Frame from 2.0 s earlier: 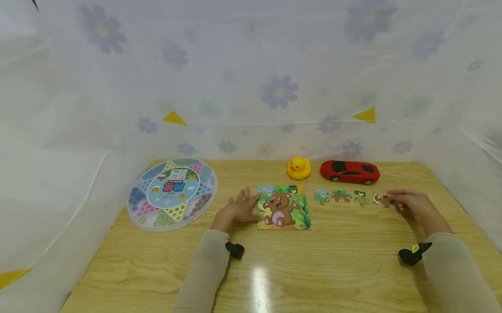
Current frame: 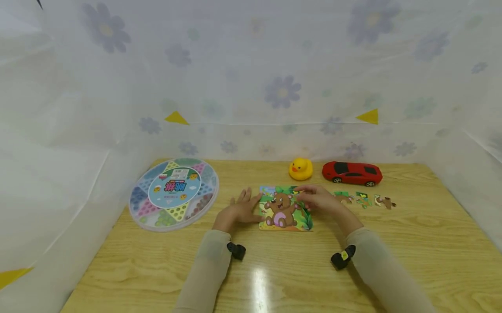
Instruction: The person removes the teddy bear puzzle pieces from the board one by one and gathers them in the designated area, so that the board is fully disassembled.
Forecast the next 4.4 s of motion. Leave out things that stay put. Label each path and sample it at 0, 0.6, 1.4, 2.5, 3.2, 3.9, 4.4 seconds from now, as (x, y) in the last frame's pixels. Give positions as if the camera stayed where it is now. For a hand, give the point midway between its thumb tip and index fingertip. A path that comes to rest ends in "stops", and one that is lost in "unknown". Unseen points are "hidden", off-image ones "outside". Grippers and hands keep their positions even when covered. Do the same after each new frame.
brown bear face and chest puzzle piece: (284, 207) (284, 207) (283, 206) (284, 205) (284, 203) (322, 197) (363, 197)
right hand: (299, 193) (289, 197) (287, 197) (285, 197) (288, 194) (323, 188) (366, 188)

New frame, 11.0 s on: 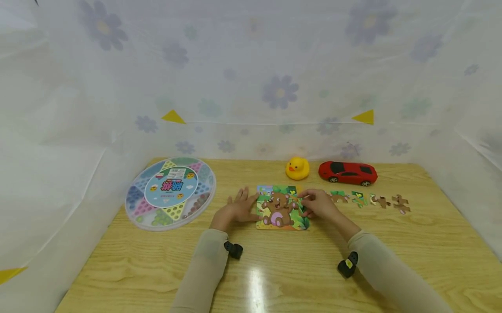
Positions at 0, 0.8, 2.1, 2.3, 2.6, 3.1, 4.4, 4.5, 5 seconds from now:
green puzzle piece with bear paw and leaves: (296, 204) (298, 204) (324, 212) stops
right hand: (302, 199) (305, 198) (331, 206) (331, 207) (331, 206) (330, 204) (273, 212) stops

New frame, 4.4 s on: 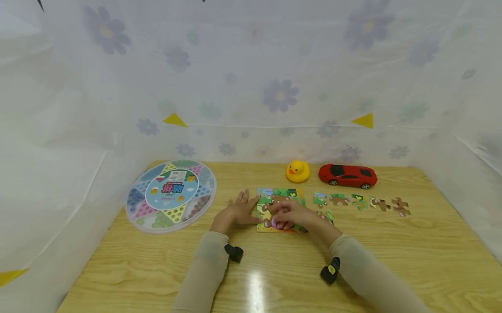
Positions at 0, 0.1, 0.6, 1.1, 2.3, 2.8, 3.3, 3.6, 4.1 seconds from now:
yellow corner puzzle piece with bear foot: (266, 222) (266, 222) (266, 221) (268, 220) (269, 218) (277, 215) (310, 212) (324, 215) (345, 217)
right hand: (273, 214) (273, 214) (272, 213) (272, 210) (272, 209) (281, 205) (310, 203) (326, 205) (346, 207)

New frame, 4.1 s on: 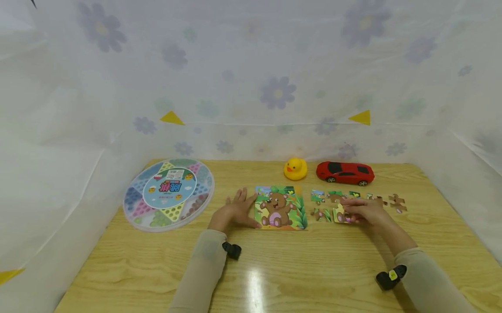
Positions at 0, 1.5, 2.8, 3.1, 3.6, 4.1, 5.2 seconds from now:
right hand: (343, 204) (312, 205) (287, 208) (288, 209) (287, 209) (285, 210) (290, 209)

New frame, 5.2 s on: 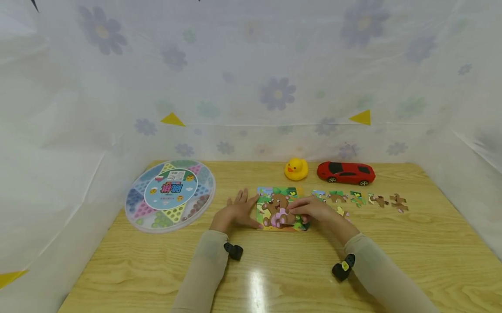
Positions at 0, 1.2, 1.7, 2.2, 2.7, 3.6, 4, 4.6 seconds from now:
puzzle piece with pink bear belly: (284, 217) (353, 212) (361, 215) stops
right hand: (291, 210) (357, 204) (368, 207) (367, 209) (375, 201) (329, 205) (309, 208) (301, 209)

